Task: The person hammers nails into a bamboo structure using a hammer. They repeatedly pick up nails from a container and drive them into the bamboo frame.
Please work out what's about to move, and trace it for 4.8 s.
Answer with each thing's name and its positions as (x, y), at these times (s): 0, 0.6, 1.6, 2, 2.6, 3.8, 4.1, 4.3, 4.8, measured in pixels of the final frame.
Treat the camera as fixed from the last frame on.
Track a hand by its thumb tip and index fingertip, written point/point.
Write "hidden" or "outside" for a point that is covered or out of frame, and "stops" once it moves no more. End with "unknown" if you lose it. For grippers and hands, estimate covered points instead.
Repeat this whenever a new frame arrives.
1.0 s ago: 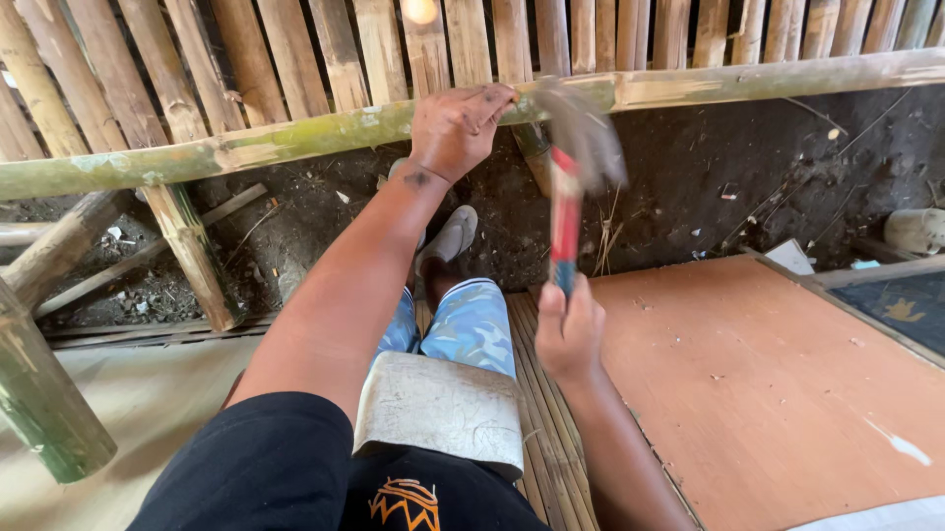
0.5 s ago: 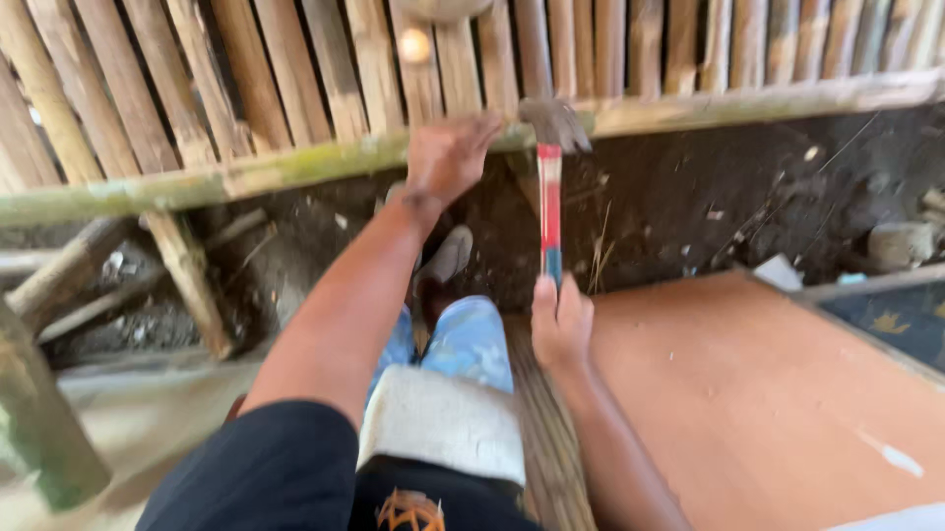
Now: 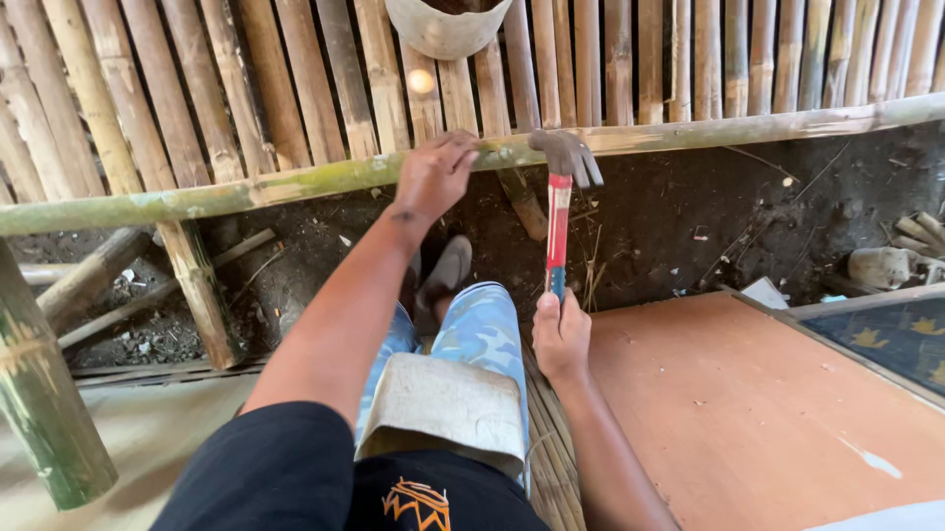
claw hammer with red and blue handle: (558, 218) (614, 274) (535, 230) (652, 313) (550, 220) (579, 221) (542, 241) (541, 239) (533, 239)
left hand: (471, 160)/(470, 142) (409, 190)/(404, 152) (408, 198)/(401, 154) (414, 201)/(407, 158) (416, 196)/(408, 159) (422, 209)/(408, 161) (414, 211)/(403, 169) (414, 129)/(411, 102) outside
right hand: (548, 297)/(540, 311) (581, 337)/(570, 332) (554, 309)/(557, 315) (590, 358)/(581, 337) (554, 289)/(553, 298) (573, 303)/(563, 305) (555, 305)/(561, 311) (555, 302)/(556, 311) (546, 296)/(543, 304)

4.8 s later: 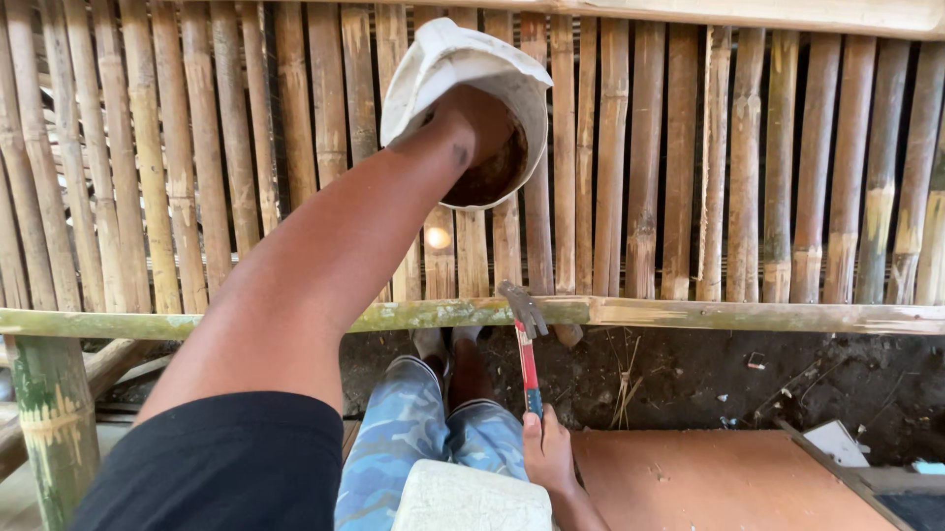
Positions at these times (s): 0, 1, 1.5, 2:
claw hammer with red and blue handle: (526, 354) (532, 348) (534, 332) (484, 403)
left hand: (489, 123)/(493, 120) (509, 127)/(521, 111) unknown
right hand: (530, 415)/(529, 420) (530, 404)/(528, 412) (518, 388)/(511, 396) (441, 445)/(446, 426)

